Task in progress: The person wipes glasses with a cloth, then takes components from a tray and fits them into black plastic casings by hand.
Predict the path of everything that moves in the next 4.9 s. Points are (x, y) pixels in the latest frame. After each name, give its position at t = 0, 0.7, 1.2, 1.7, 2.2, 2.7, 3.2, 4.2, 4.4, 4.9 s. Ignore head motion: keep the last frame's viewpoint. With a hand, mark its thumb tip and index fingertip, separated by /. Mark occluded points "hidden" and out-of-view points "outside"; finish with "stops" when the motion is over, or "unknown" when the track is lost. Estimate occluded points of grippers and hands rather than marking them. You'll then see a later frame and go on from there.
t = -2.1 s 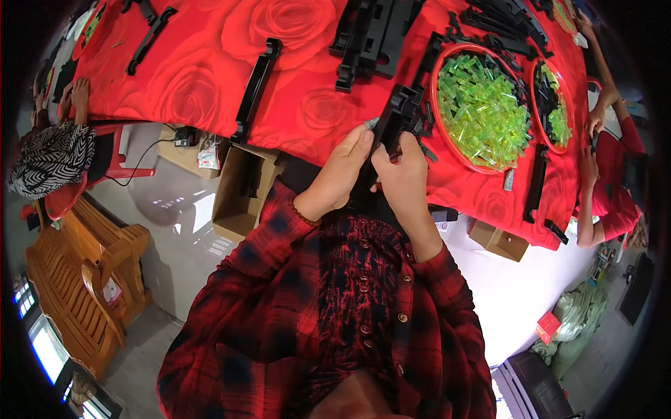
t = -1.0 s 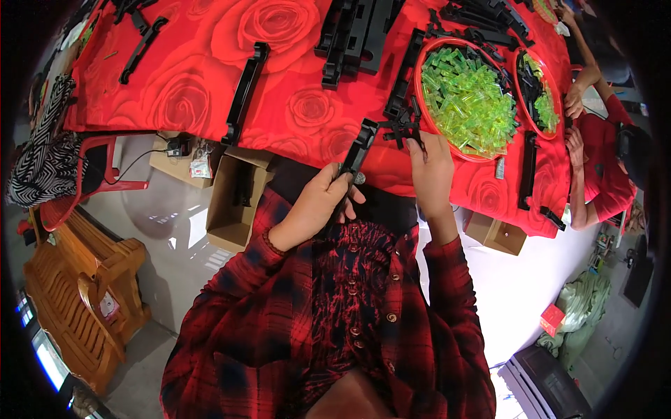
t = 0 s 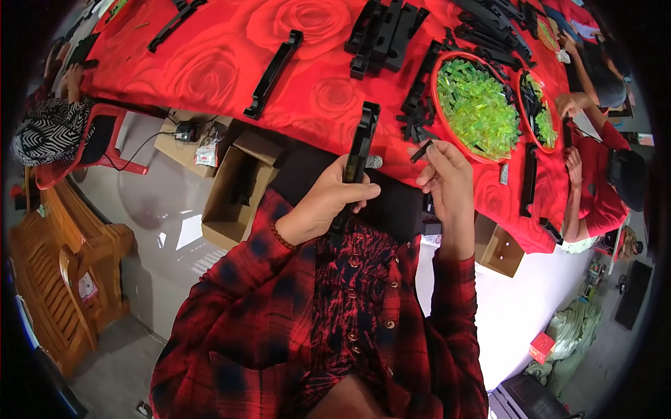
long black plastic casing: (356, 166) (358, 164) (352, 159) (354, 159) (357, 160) (355, 162) (364, 167) (367, 175) stops
small black plastic strip: (420, 152) (393, 178) (386, 181) (386, 187) (402, 181) (377, 193) (393, 191) stops
left hand: (375, 184)/(374, 171) (381, 183)/(378, 164) (372, 180)/(372, 158) (377, 184)/(376, 157) (378, 186)/(377, 156) (378, 184)/(373, 161) (377, 184)/(380, 170) (383, 198)/(384, 177) (381, 196)/(381, 174) (366, 169)/(381, 172)
right hand: (432, 145)/(424, 145) (407, 174)/(398, 163) (401, 181)/(397, 175) (386, 194)/(387, 190) (400, 190)/(394, 188) (388, 192)/(383, 189) (405, 181)/(400, 178) (414, 184)/(404, 169) stops

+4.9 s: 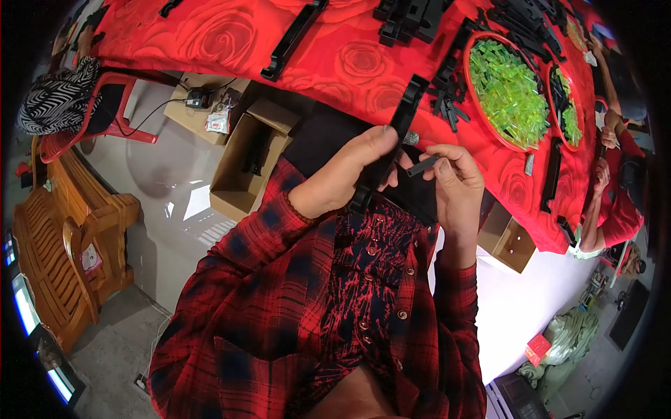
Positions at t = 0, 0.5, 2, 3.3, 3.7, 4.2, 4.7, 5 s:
long black plastic casing: (391, 145) (391, 141) (397, 153) (406, 161) (408, 156) (411, 157) (414, 156) (419, 157)
left hand: (393, 140)/(407, 146) (379, 122)/(405, 141) (387, 139)/(414, 148) (408, 165)/(412, 160) (403, 165)/(407, 160) (406, 164)/(412, 162) (413, 160)/(416, 160) (417, 162)/(418, 159)
right hand: (438, 161)/(430, 148) (443, 162)/(432, 145) (418, 139)/(419, 143) (416, 147)/(420, 151) (421, 154)/(420, 147) (442, 150)/(462, 128) (430, 153)/(456, 125) (435, 158)/(461, 130)

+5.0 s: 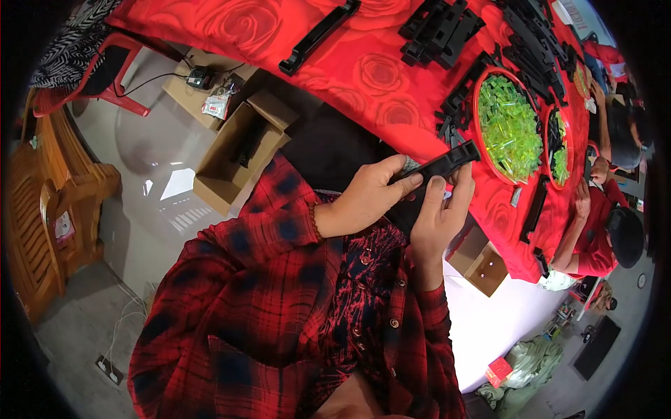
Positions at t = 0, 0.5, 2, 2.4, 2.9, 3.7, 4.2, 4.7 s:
long black plastic casing: (419, 176) (416, 179) (427, 183) (427, 180) (421, 182) (408, 132) (412, 141) (419, 157)
left hand: (416, 180)/(416, 177) (418, 181)/(415, 186) (418, 195)/(430, 178) (412, 190)/(419, 187) (407, 182)/(407, 175) (408, 135)/(421, 131) (410, 142)/(413, 140) (413, 159)/(412, 160)
right hand: (436, 179)/(463, 157) (429, 183)/(461, 163) (448, 180)/(471, 162) (454, 173)/(469, 158) (460, 185)/(464, 172) (410, 191)/(436, 180) (440, 171)/(445, 148) (496, 130)/(465, 103)

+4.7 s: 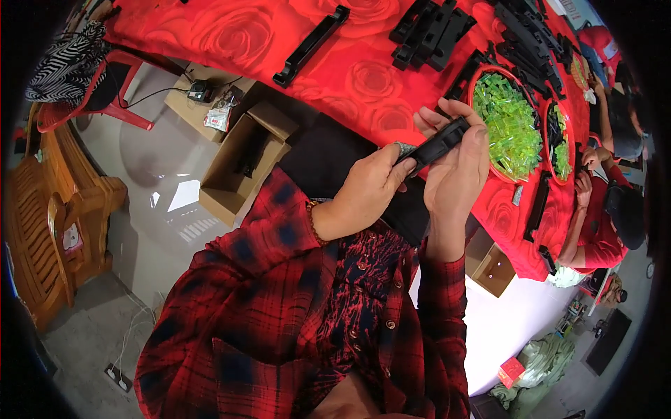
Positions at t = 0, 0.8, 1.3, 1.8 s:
long black plastic casing: (413, 161) (419, 175) (417, 183) (424, 178)
left hand: (408, 163)/(408, 164) (418, 179)/(406, 179) (415, 185)/(402, 183) (419, 184)/(422, 180)
right hand: (488, 129)/(455, 105) (493, 152)/(463, 130) (478, 165)/(457, 143) (488, 147)/(461, 130)

